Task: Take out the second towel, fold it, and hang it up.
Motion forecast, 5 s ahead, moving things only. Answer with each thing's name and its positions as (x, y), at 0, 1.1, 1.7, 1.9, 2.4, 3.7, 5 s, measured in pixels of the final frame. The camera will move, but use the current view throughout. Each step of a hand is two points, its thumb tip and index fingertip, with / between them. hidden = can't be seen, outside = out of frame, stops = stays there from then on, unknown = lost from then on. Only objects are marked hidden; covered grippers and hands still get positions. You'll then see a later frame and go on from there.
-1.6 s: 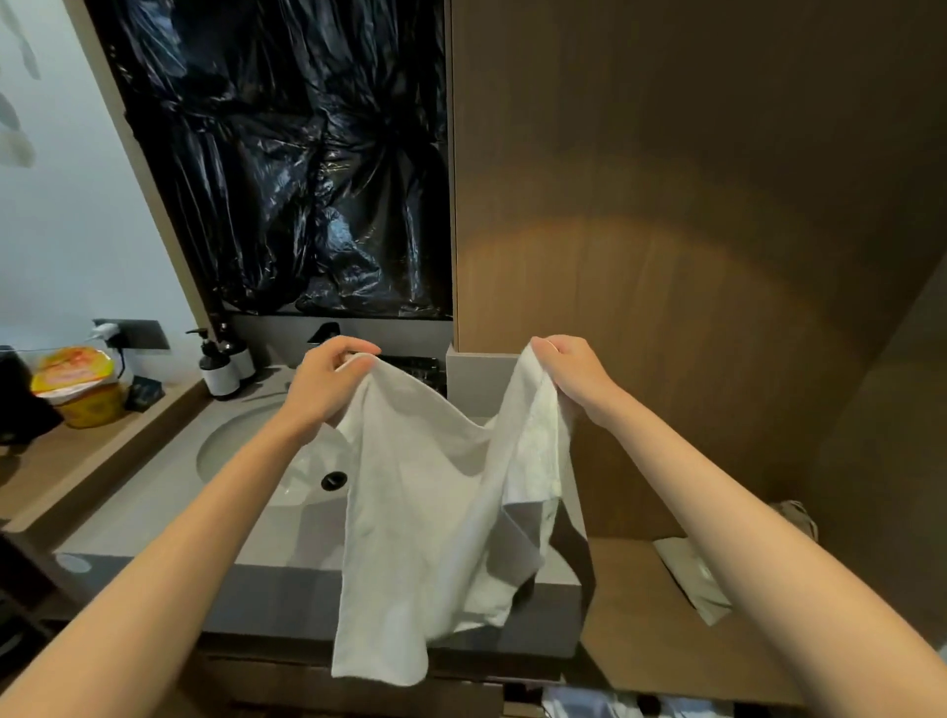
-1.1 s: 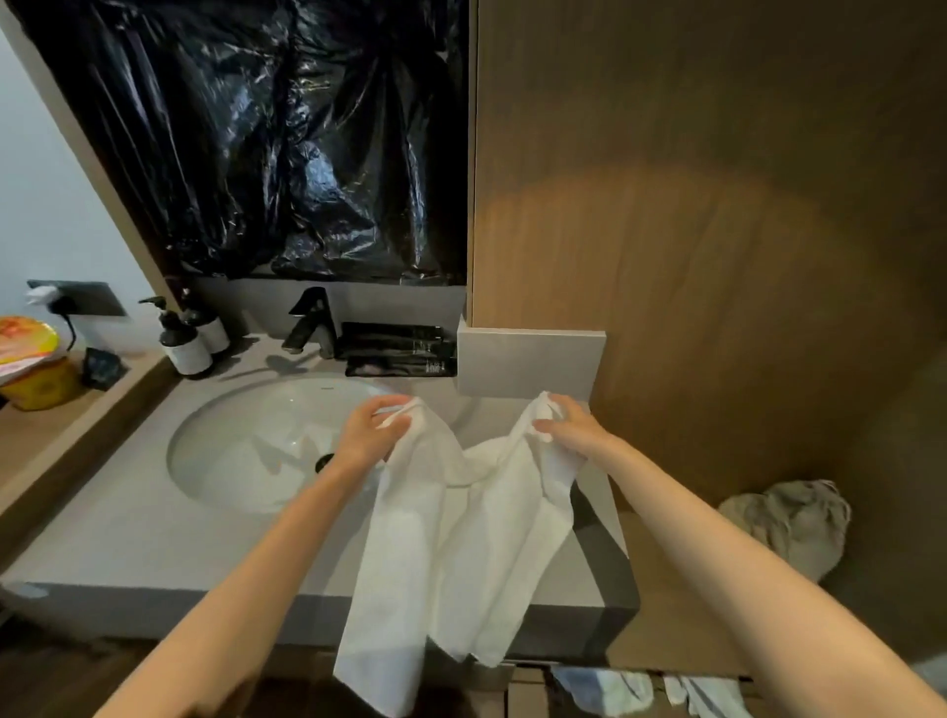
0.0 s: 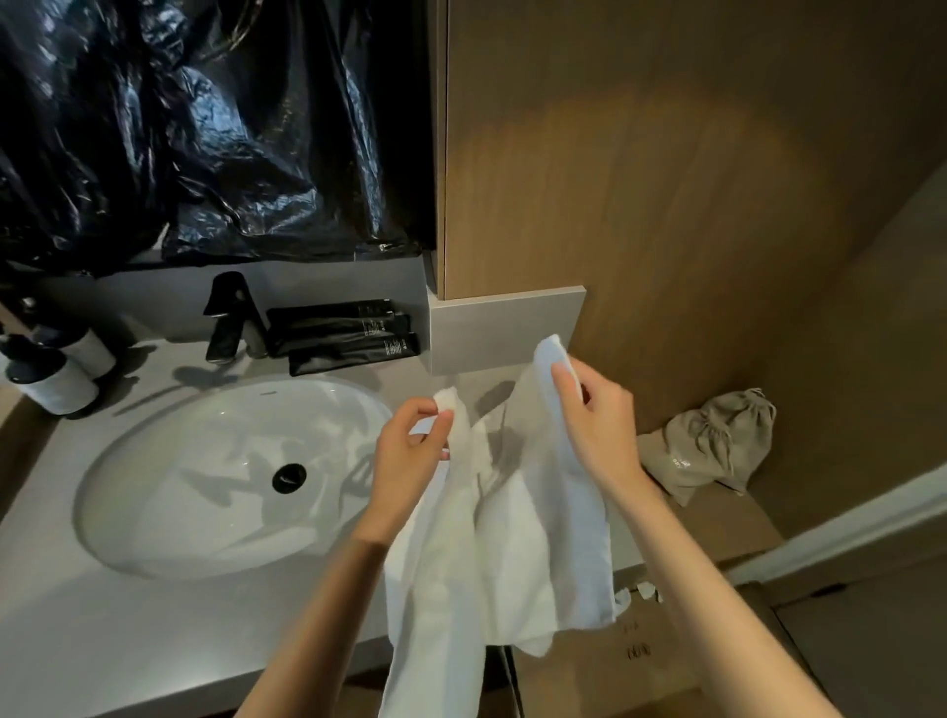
white towel: (496, 526) (490, 559) (630, 576) (722, 599) outside (519, 581) (502, 478)
left hand: (445, 412)/(444, 418) (470, 441)/(504, 422) (656, 566)/(634, 529) (649, 598)/(611, 574) (629, 588)/(625, 595) (360, 443)/(352, 446) (428, 404)/(434, 382)
right hand: (558, 364)/(561, 405) (539, 441)/(530, 432) (760, 470)/(736, 454) (940, 498)/(913, 475) outside (666, 437)/(660, 430) (538, 385)/(529, 360)

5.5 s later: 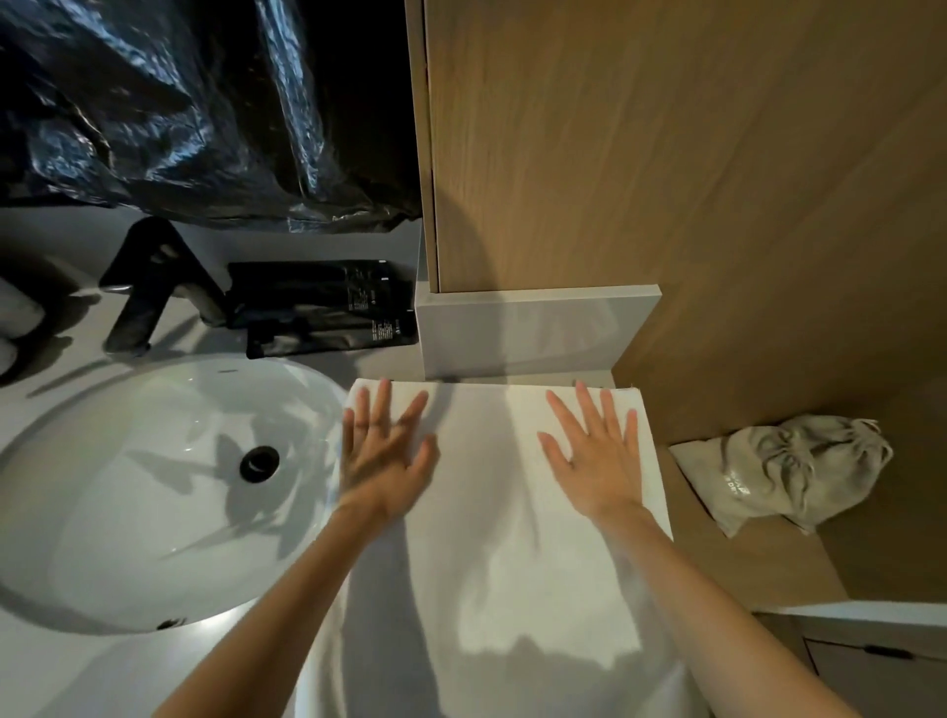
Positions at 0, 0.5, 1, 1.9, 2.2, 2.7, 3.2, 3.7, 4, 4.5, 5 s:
white towel: (496, 555) (497, 564) (500, 565) (495, 586) (492, 597) (492, 618) (491, 647) (466, 687) (436, 676) (410, 613) (406, 593)
left hand: (429, 438)/(420, 392) (457, 483)/(456, 442) (416, 536)/(415, 485) (403, 631)/(404, 566) (352, 663)/(362, 587) outside/(283, 702) outside outside (178, 713)/(204, 688) (140, 573)/(168, 553) (152, 540)/(160, 540)
right hand: (547, 433)/(555, 391) (518, 467)/(519, 417) (555, 520)/(552, 471) (550, 635)/(550, 573) (620, 641)/(625, 580) outside/(725, 680) outside/(717, 713) outside (471, 604)/(457, 561) (411, 424)/(369, 393) (391, 391)/(384, 373)

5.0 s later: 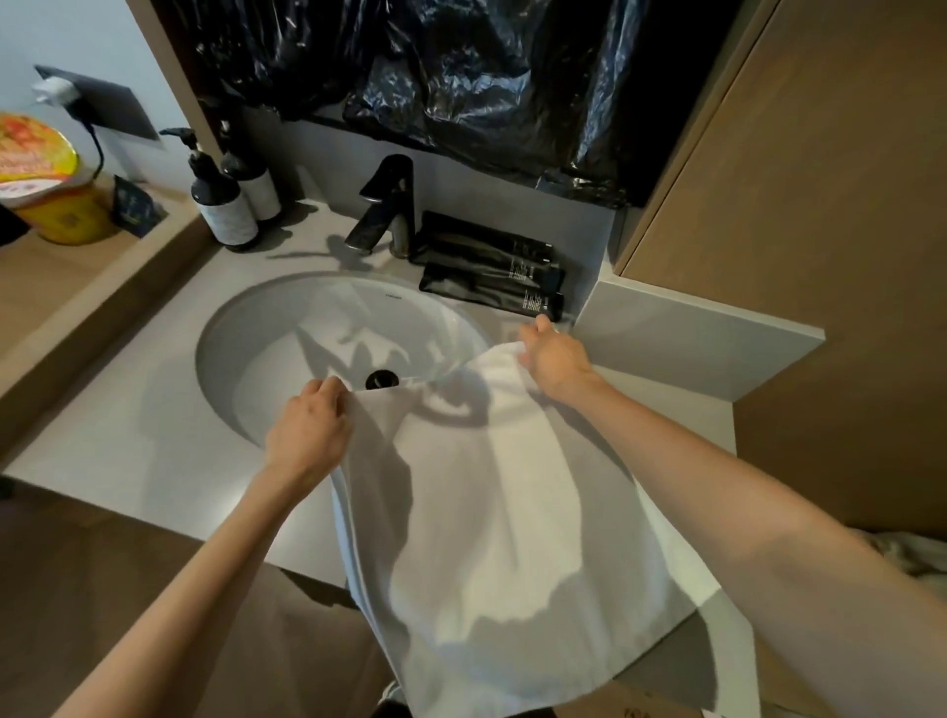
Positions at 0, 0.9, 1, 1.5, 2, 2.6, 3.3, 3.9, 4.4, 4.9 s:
white towel: (503, 518) (596, 627) (589, 628) (586, 541) (597, 473) (600, 536) (583, 527) (586, 527) (582, 522) (575, 521)
left hand: (339, 393)/(340, 397) (495, 358)/(480, 370) (513, 363)/(493, 372) (488, 324)/(487, 327) (500, 283)/(501, 285) (452, 421)/(459, 424) (445, 459)/(427, 434) (437, 471)/(430, 473) (464, 410)/(450, 426) (464, 402)/(454, 402)
right hand: (534, 351)/(530, 335) (946, 575)/outside (944, 590)/outside (832, 464)/(830, 453) (823, 405)/(812, 400) (840, 571)/(835, 566) (755, 601)/(786, 598) (760, 626)/(782, 611) (749, 560)/(795, 557) (744, 562)/(750, 523)

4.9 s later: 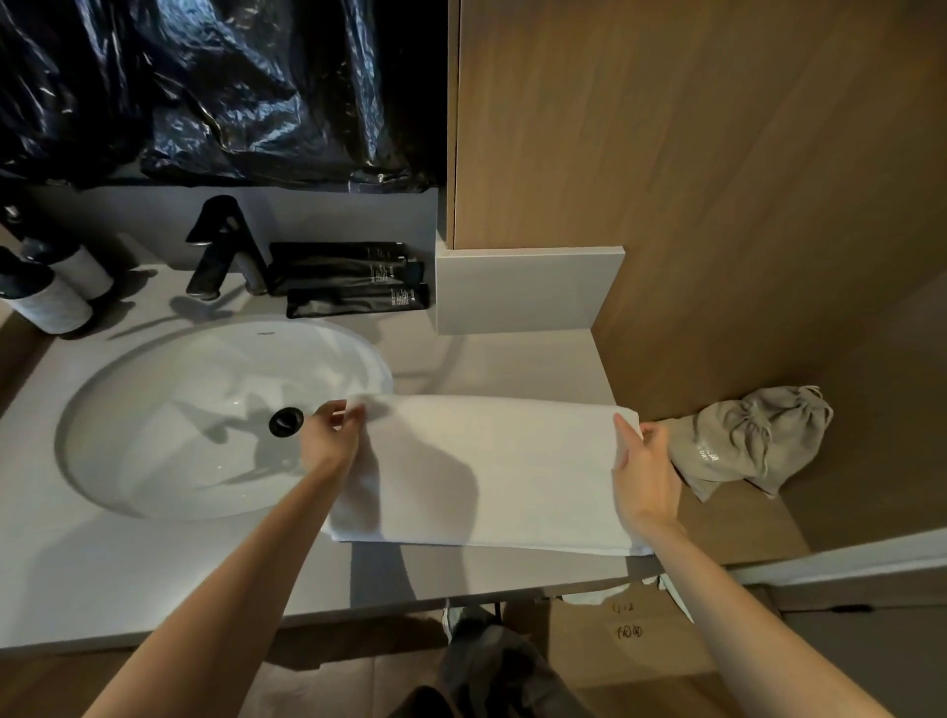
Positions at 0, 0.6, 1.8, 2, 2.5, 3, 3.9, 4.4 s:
white towel: (488, 471) (491, 470) (487, 472) (491, 470) (496, 469) (498, 374) (478, 471) (475, 456)
left hand: (358, 404)/(350, 408) (470, 446)/(463, 418) (406, 420)/(400, 384) (425, 428)/(414, 383) (399, 406)/(409, 383) (380, 333)/(375, 320) (321, 509)/(359, 494) (320, 444)/(325, 445)
right hand: (627, 449)/(623, 416) (498, 431)/(501, 398) (564, 450)/(560, 410) (562, 443)/(566, 404) (569, 416)/(579, 397) (601, 334)/(616, 324) (624, 524)/(611, 510) (622, 456)/(619, 452)

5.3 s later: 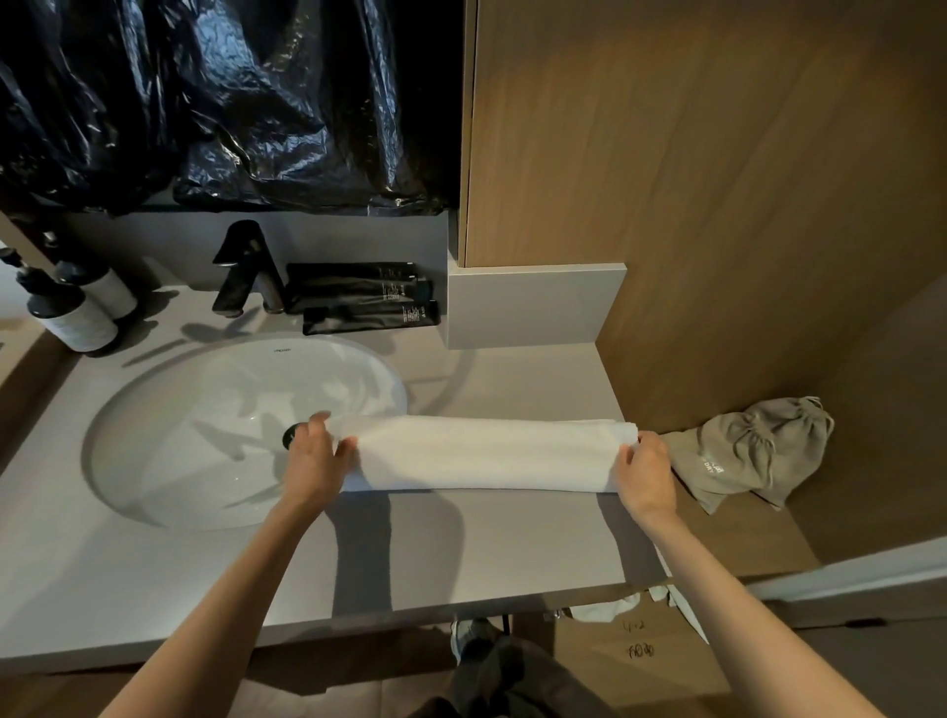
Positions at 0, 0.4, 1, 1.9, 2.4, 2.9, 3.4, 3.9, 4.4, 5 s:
white towel: (482, 453) (484, 455) (491, 453) (492, 462) (509, 508) (496, 522) (507, 553) outside hidden hidden
left hand: (349, 439)/(328, 419) (464, 455)/(463, 435) (465, 449)/(462, 419) (421, 456)/(413, 417) (436, 500)/(436, 459) (436, 536)/(434, 480) (431, 564)/(416, 513) (925, 652)/(859, 534) unknown
right hand: (625, 447)/(633, 442) (625, 437)/(634, 433) (539, 434)/(535, 407) (568, 460)/(575, 421) (600, 520)/(610, 480) (624, 530)/(654, 500) (652, 532)/(668, 499) outside unknown

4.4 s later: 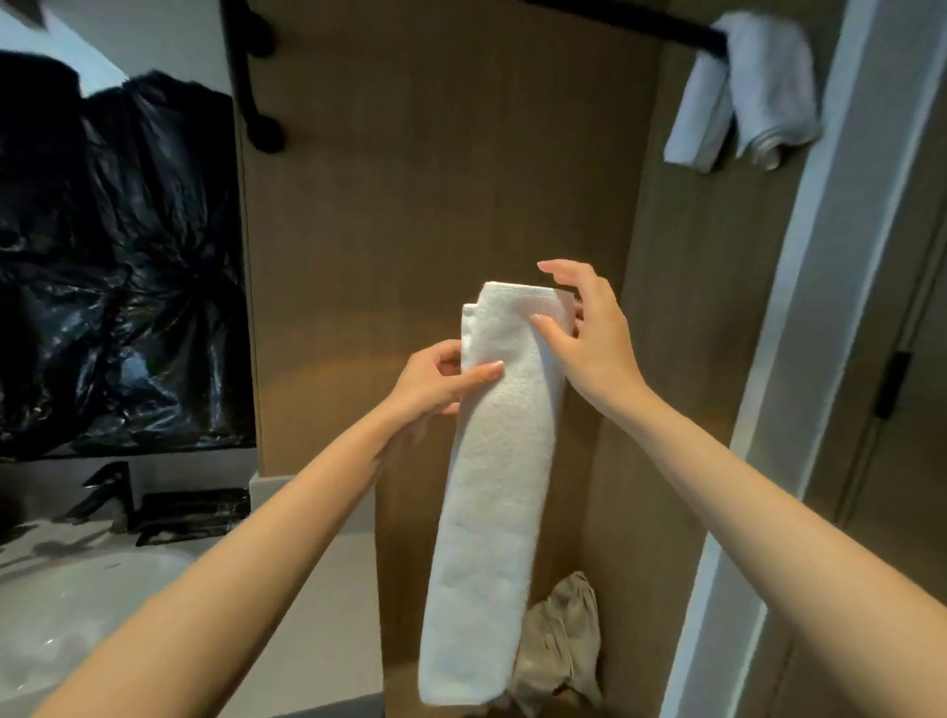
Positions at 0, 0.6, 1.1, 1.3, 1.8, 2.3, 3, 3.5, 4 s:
white towel: (496, 489) (613, 226) (694, 77) (693, 47) (665, 74) (680, 75) (678, 62) stops
left hand: (503, 370)/(491, 358) (628, 56)/(620, 77) (682, 131)/(673, 137) (683, 98)/(672, 102) (675, 69)/(660, 76) (683, 67)/(661, 85) (682, 67)/(615, 53) (651, 97)/(627, 73) (665, 108)/(639, 98)
right hand: (526, 311)/(538, 267) (640, 148)/(665, 84) (718, 2)/outside outside outside (668, 135)/(690, 99) (741, 61)/(747, 19) (739, 66)/(729, 7) (738, 95)/(725, 36)

